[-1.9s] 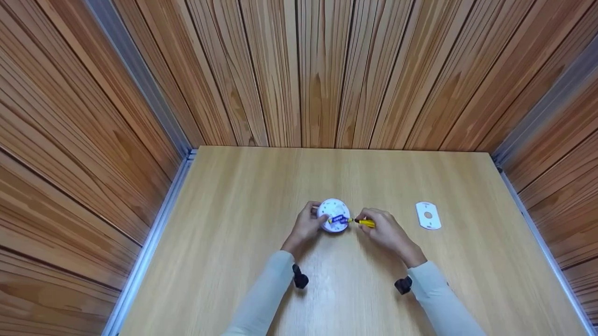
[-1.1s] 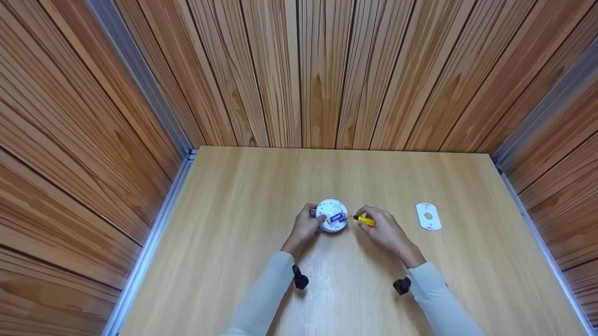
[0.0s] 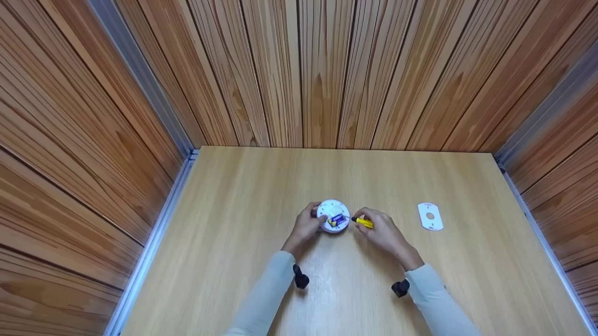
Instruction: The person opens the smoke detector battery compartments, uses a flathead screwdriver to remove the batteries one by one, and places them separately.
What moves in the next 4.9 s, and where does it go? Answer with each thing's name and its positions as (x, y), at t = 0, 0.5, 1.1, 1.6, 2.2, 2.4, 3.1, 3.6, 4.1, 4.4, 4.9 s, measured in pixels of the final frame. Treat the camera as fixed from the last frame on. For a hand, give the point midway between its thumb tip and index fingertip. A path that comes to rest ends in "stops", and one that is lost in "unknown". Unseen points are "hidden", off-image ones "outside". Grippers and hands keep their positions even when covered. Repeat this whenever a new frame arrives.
purple and yellow battery: (339, 222) (341, 222) (340, 224) (339, 223) (338, 216) (334, 213) stops

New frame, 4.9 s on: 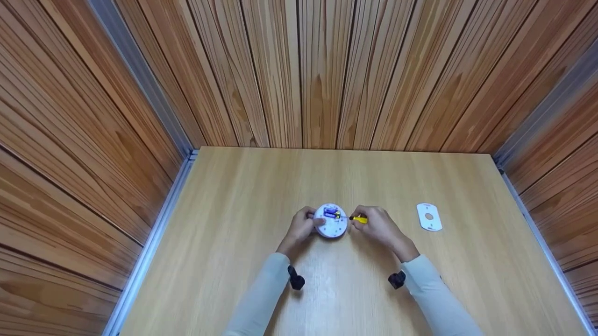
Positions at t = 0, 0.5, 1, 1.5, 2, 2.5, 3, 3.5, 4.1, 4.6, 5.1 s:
yellow flathead screwdriver: (354, 218) (357, 219) (358, 219) (356, 219) (352, 220) (355, 218) (357, 218) (359, 219) (360, 219) (367, 214) (372, 207)
right hand: (356, 222) (357, 222) (358, 221) (356, 221) (352, 221) (355, 221) (357, 220) (359, 220) (360, 221) (367, 216) (378, 208)

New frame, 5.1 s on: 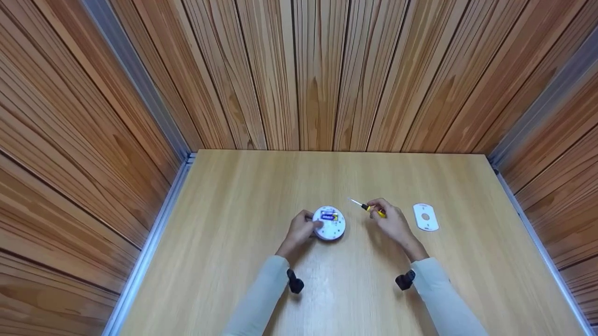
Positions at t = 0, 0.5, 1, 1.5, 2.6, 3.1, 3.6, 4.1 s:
yellow flathead screwdriver: (369, 208) (376, 203) (382, 207) (387, 211) (387, 214) (386, 214) hidden hidden
right hand: (375, 209) (382, 208) (388, 213) (395, 217) (392, 221) (392, 213) (376, 207) (360, 206)

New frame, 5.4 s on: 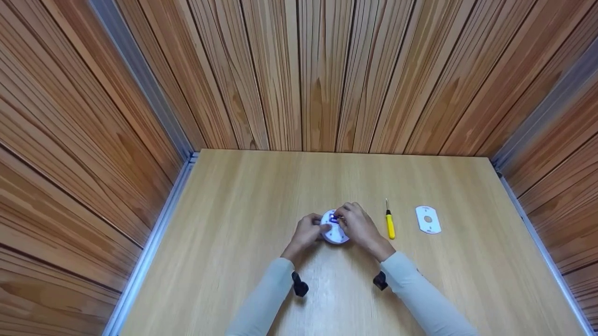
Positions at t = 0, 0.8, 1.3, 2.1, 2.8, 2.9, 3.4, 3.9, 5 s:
purple and yellow battery: (335, 217) (336, 217) (339, 218) (339, 217) (344, 217) (344, 217) (346, 216) (348, 209) (358, 194)
right hand: (340, 219) (344, 217) (348, 219) (345, 217) (347, 218) (347, 219) (349, 216) (348, 209) (361, 192)

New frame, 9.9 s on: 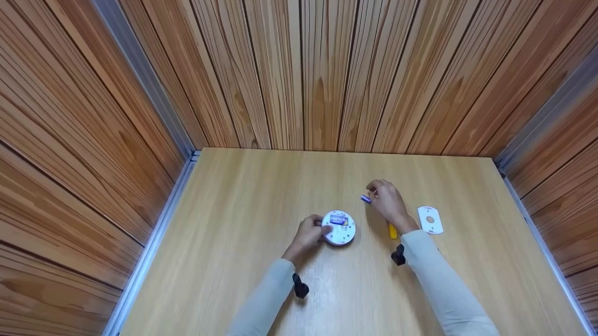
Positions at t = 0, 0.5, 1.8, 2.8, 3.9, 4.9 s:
right hand: (372, 192) (368, 194) (354, 203) (349, 216) (342, 223) (341, 224)

